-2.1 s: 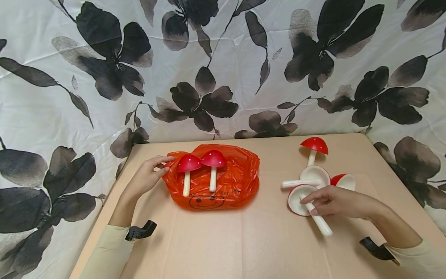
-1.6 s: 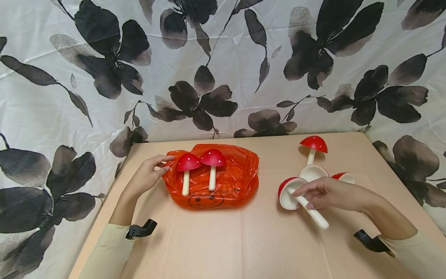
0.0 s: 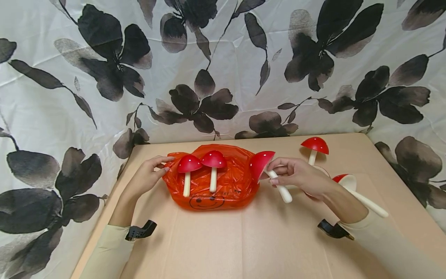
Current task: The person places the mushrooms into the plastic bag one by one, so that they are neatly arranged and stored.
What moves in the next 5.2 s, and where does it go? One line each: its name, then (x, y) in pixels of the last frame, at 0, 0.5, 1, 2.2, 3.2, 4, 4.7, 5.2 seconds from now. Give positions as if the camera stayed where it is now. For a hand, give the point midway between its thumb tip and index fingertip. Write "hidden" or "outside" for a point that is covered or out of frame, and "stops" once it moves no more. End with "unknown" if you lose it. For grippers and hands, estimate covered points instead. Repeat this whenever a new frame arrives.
red-capped toy mushroom: (268, 171) (264, 167) (253, 166) (233, 161) (236, 164) stops
right hand: (269, 177) (260, 171) (251, 169) (230, 165) (233, 166) (234, 174) (235, 165) (236, 168)

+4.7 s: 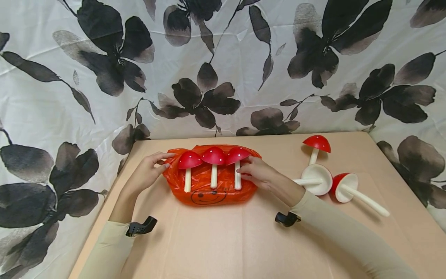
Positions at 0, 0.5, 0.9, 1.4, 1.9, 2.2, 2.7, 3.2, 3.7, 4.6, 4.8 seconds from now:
red-capped toy mushroom: (313, 181) (313, 181) (313, 181) (313, 181) (313, 181) (313, 181) (313, 181) (313, 181) (312, 184) (299, 183) (299, 183)
right hand: (236, 163) (237, 166) (243, 170) (261, 165) (281, 161) (292, 162) (303, 163) (310, 172) (305, 183) (299, 188) (299, 187)

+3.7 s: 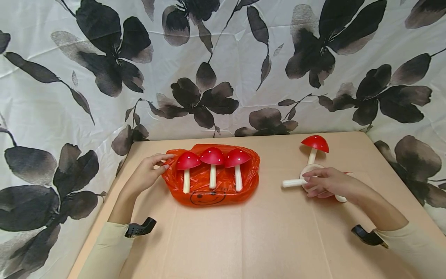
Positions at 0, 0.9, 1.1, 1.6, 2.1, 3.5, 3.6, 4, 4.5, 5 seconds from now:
red-capped toy mushroom: (311, 181) (299, 180) (299, 180) (289, 169) (285, 161) (281, 159) (280, 161) (278, 159) (280, 158) (284, 156)
right hand: (304, 180) (298, 185) (298, 184) (294, 177) (286, 170) (282, 164) (282, 164) (281, 164) (282, 164) (286, 159)

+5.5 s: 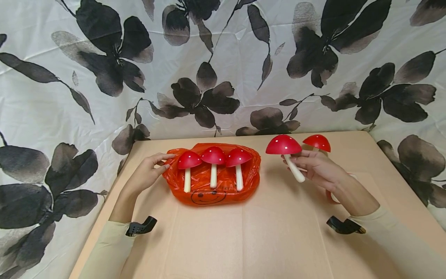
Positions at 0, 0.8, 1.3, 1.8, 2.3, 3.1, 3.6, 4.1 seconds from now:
red-capped toy mushroom: (285, 153) (281, 152) (269, 149) (254, 147) (237, 146) (209, 156) (194, 165) (190, 168)
right hand: (289, 155) (282, 155) (268, 149) (254, 146) (236, 144) (208, 156) (195, 166) (189, 169)

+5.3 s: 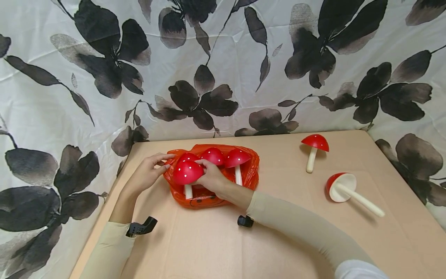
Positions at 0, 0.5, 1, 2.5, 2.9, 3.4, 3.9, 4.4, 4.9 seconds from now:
right hand: (188, 172) (186, 181) (185, 182) (194, 182) (201, 183) (201, 182) (205, 183) (223, 175) (250, 160)

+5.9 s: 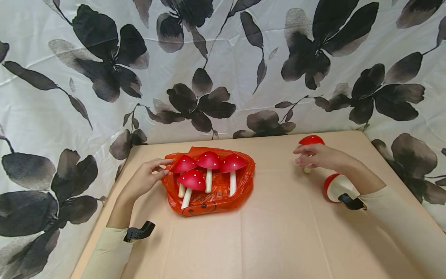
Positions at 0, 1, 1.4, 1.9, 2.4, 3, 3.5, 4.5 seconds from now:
red-capped toy mushroom: (311, 147) (311, 148) (306, 147) (304, 147) (303, 145) (293, 138) (277, 135) (232, 147)
right hand: (294, 157) (309, 160) (305, 158) (301, 156) (303, 150) (293, 145) (277, 143) (231, 157)

